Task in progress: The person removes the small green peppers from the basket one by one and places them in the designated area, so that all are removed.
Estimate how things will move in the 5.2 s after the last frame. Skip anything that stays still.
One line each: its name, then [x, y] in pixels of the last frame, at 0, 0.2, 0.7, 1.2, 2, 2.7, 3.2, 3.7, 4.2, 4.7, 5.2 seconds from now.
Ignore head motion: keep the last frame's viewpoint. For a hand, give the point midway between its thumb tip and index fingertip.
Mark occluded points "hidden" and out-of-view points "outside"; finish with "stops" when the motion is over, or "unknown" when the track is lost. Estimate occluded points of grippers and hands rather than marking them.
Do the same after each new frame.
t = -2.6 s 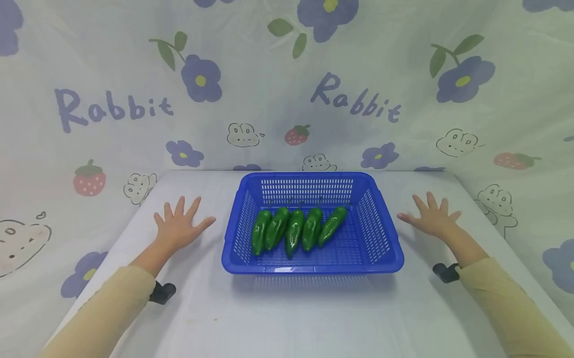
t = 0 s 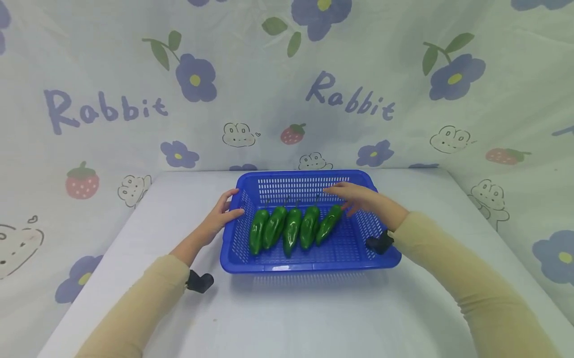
small green pepper: [329, 224] [329, 224] [327, 226] [325, 233] [326, 230] [325, 218] [335, 203] [369, 188] [401, 190] [409, 196] [408, 204]
right hand: [322, 189] [322, 195] [321, 208] [318, 218] [317, 214] [317, 201] [328, 183] [363, 166] [393, 168] [401, 176] [401, 183]

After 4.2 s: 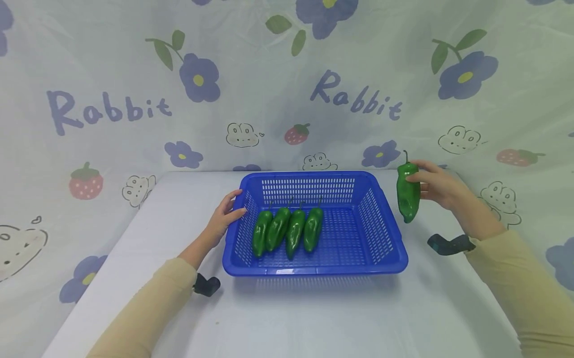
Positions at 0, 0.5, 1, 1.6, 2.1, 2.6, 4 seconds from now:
small green pepper: [408, 192] [416, 198] [416, 206] [411, 217] [412, 222] [413, 222] [410, 217]
right hand: [400, 169] [408, 178] [408, 185] [404, 199] [403, 204] [407, 204] [403, 178]

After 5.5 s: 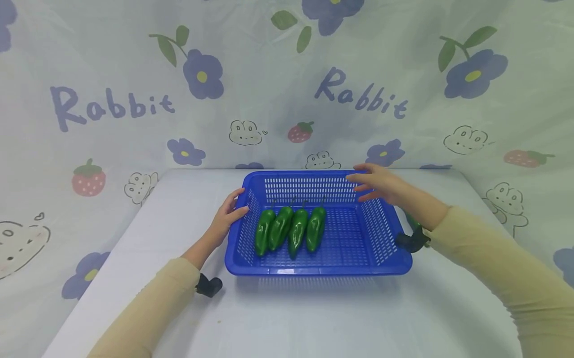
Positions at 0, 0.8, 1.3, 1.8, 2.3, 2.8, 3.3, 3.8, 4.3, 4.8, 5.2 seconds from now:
small green pepper: [316, 229] [316, 229] [316, 229] [315, 230] [315, 231] [315, 231] [317, 231] [318, 222] [327, 208] [341, 194] [359, 194]
right hand: [344, 172] [323, 191] [316, 203] [312, 211] [307, 216] [305, 218] [306, 216] [309, 208] [318, 191] [333, 178] [354, 175]

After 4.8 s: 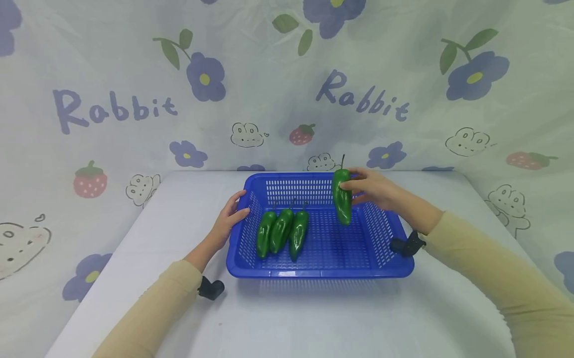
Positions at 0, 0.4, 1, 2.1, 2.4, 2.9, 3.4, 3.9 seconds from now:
small green pepper: [342, 196] [361, 196] [393, 196] [436, 199] [439, 204] [443, 213] [437, 217] [431, 222]
right hand: [334, 180] [355, 177] [386, 176] [427, 182] [432, 187] [437, 197] [431, 201] [424, 205]

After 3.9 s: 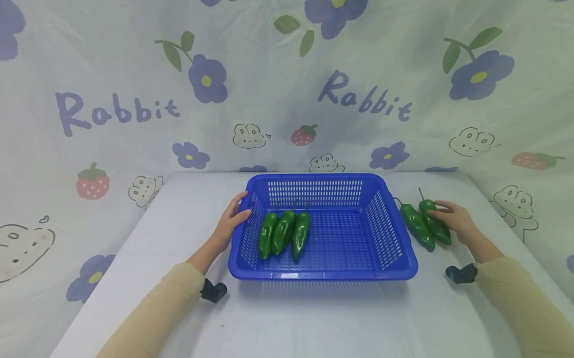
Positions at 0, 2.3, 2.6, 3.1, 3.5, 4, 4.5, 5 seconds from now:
right hand: [427, 206] [426, 197] [415, 185] [385, 175] [356, 175] [324, 189] [308, 207] [298, 220]

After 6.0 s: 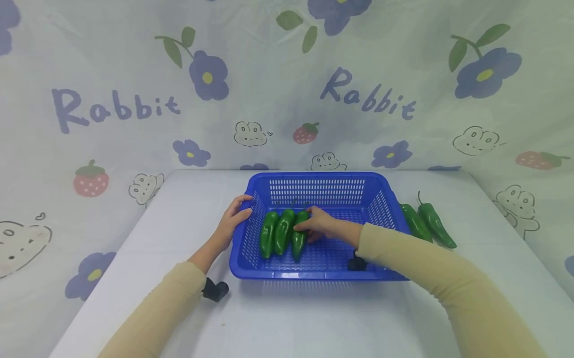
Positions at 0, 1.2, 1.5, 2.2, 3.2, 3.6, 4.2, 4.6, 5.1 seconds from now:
small green pepper: [300, 235] [311, 227] [315, 221] [334, 203] [402, 185] [423, 188] [444, 197] [451, 201] [455, 210]
right hand: [291, 222] [297, 213] [304, 205] [326, 184] [397, 166] [420, 170] [443, 179] [447, 183] [447, 194]

